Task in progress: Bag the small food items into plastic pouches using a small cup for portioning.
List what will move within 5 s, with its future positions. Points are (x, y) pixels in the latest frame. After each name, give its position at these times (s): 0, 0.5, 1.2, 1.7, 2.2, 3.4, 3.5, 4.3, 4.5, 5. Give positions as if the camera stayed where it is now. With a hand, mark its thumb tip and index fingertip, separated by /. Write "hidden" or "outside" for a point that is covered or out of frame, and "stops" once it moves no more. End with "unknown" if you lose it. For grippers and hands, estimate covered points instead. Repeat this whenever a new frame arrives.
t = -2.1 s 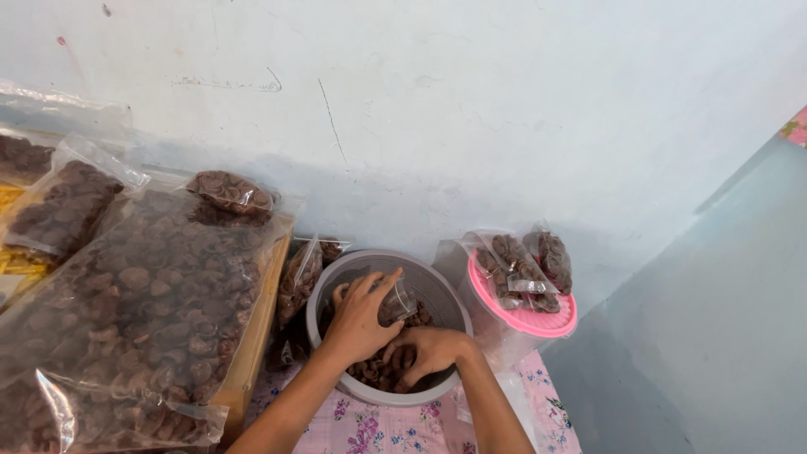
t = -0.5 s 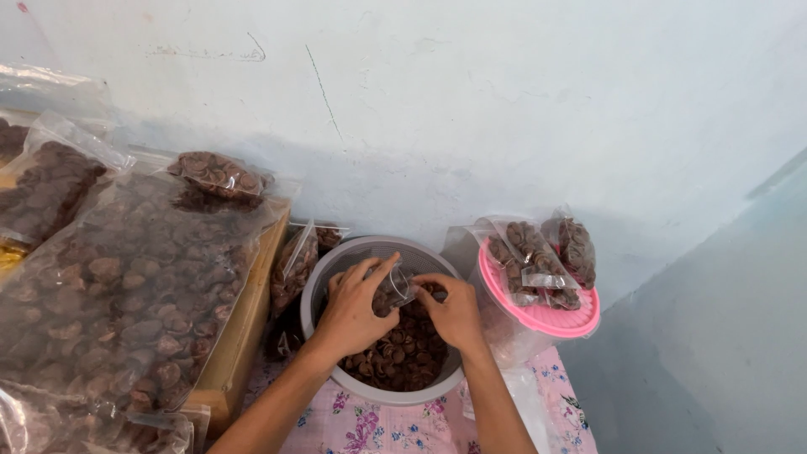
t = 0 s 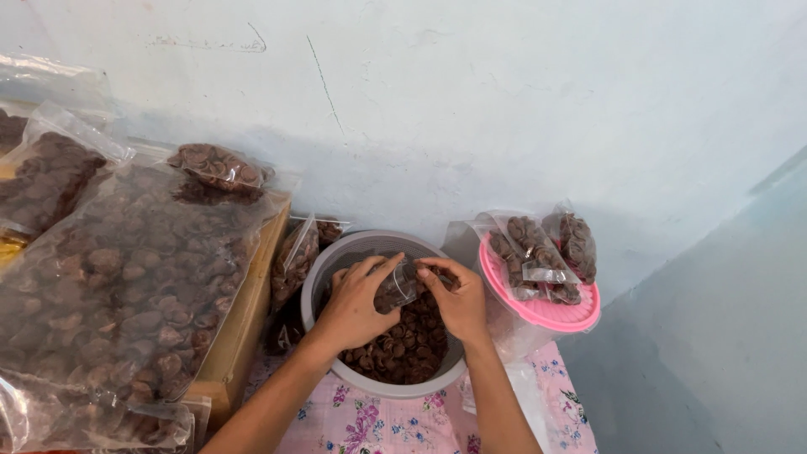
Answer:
small clear plastic pouch of brown snacks: (396, 289) (396, 292) (390, 294) (389, 295) (388, 294) (387, 274) (383, 269) (382, 277) (378, 275) (390, 270)
left hand: (399, 311)/(402, 253) (402, 314)/(406, 261) (401, 314)/(403, 259) (402, 315)/(402, 259) (401, 314)/(401, 259) (395, 295)/(394, 245) (385, 285)/(384, 240) (399, 263)/(394, 240) (396, 257)/(387, 237) (411, 298)/(388, 244)
right hand: (420, 267)/(419, 260) (426, 267)/(423, 260) (416, 274)/(412, 268) (412, 269)/(411, 262) (406, 276)/(415, 268) (428, 262)/(425, 264) (405, 289)/(405, 286) (389, 365)/(389, 350) (392, 345)/(391, 335) (399, 355)/(396, 335)

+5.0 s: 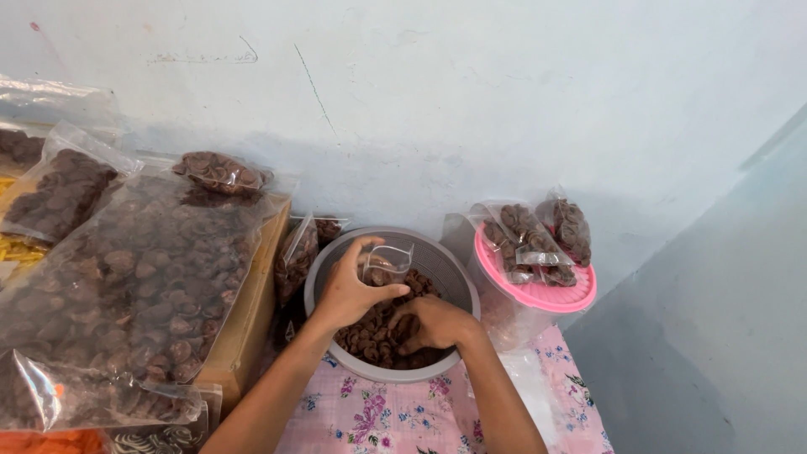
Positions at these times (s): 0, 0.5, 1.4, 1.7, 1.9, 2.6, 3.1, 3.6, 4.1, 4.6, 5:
small clear plastic pouch of brown snacks: (383, 267) (379, 265) (388, 272) (393, 278) (392, 274) (382, 259) (368, 250) (367, 253) (374, 255) (379, 262) (382, 260)
left hand: (404, 293)/(381, 243) (409, 285)/(386, 253) (403, 303)/(393, 261) (399, 303)/(404, 267) (395, 302)/(400, 267) (403, 282)/(388, 243) (393, 254)/(372, 225) (389, 252)/(375, 224) (385, 252)/(377, 224) (378, 244)/(377, 218) (396, 246)/(381, 212)
right hand: (398, 350)/(395, 330) (402, 343)/(399, 336) (430, 249)/(433, 244) (425, 251)/(429, 241) (420, 253)/(426, 242) (436, 244)/(433, 248) (393, 341)/(392, 315) (392, 363)/(384, 330) (403, 359)/(391, 342) (393, 327)/(390, 317) (393, 309)/(395, 295)

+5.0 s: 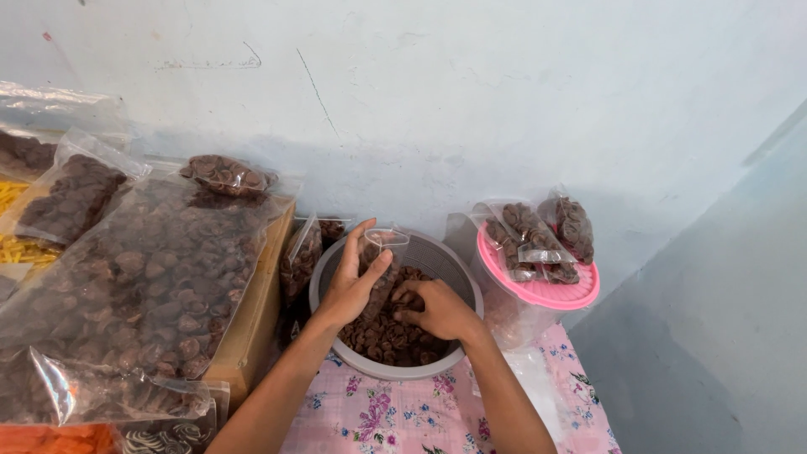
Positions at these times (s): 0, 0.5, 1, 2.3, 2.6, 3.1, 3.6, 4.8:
small clear plastic pouch of brown snacks: (380, 265) (378, 263) (385, 268) (390, 282) (390, 282) (389, 281) (390, 281) (381, 267)
left hand: (393, 251)/(379, 217) (393, 254)/(380, 226) (411, 281)/(398, 239) (415, 298)/(409, 252) (415, 297)/(409, 253) (416, 298)/(410, 251) (416, 296)/(410, 252) (408, 280)/(395, 236)
right hand: (391, 313)/(394, 299) (401, 281)/(403, 272) (430, 250)/(435, 241) (415, 259)/(421, 250) (413, 259)/(419, 249) (411, 264)/(416, 255) (411, 262)/(416, 255) (417, 252)/(408, 259)

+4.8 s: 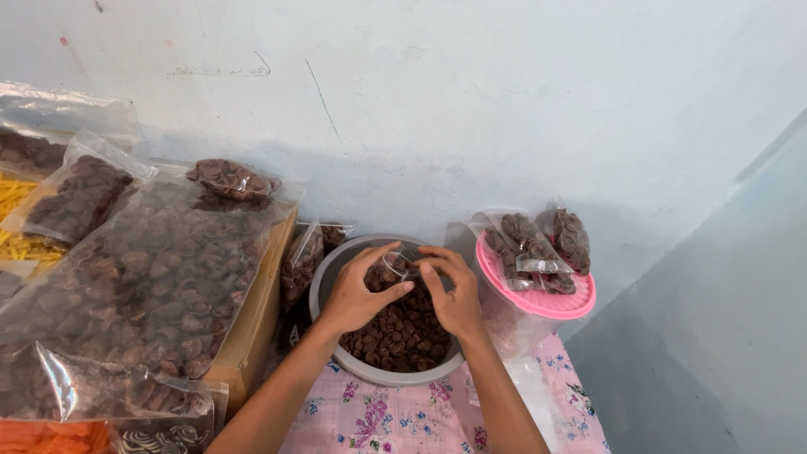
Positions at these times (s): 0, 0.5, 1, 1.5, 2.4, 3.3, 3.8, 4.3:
right hand: (423, 258)/(414, 265) (424, 261)/(402, 271) (440, 258)/(433, 258) (400, 323)/(412, 303) (394, 352)/(401, 339) (394, 373)/(393, 349) (404, 369)/(398, 351) (407, 358)/(401, 339)

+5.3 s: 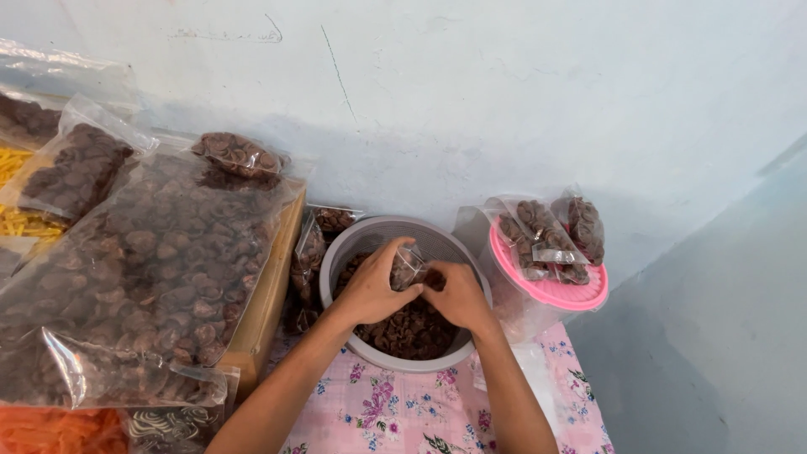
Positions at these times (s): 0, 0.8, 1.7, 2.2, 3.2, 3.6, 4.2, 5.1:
left hand: (421, 286)/(413, 240) (422, 291)/(416, 245) (416, 269)/(405, 230) stops
right hand: (413, 282)/(418, 280) (425, 253)/(422, 241) (405, 312)/(410, 284) (404, 310)/(411, 287) (408, 343)/(412, 319) (406, 323)/(411, 313) (434, 257)/(435, 250) (434, 249)/(430, 242)

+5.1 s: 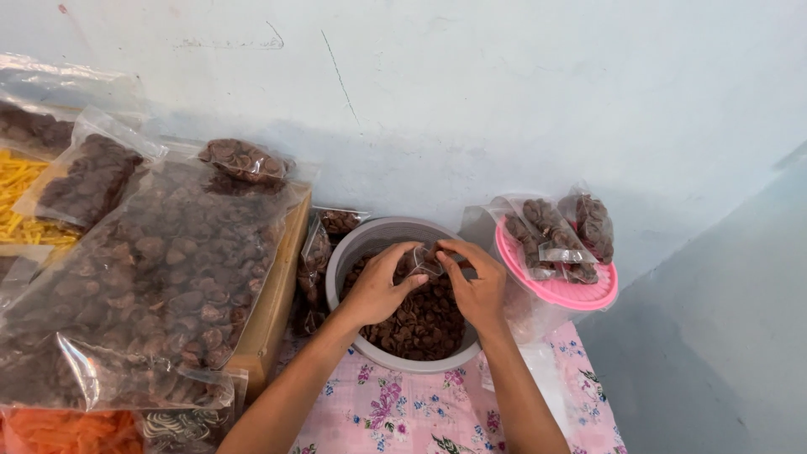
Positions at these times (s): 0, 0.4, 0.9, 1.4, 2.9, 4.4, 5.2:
small clear plastic pouch of brown snacks: (416, 265) (415, 265) (417, 263) (415, 264) (417, 268) (400, 252) (398, 252)
left hand: (425, 273)/(422, 244) (423, 272)/(420, 244) (425, 269)/(425, 240) (423, 269)/(423, 235) (431, 289)/(420, 243) (423, 262)/(406, 243) (426, 259)/(410, 237)
right hand: (443, 250)/(439, 243) (439, 251)/(436, 245) (450, 251)/(432, 243) (449, 250)/(443, 247) (456, 248)/(444, 244) (449, 255)/(446, 250) (409, 349)/(413, 328)

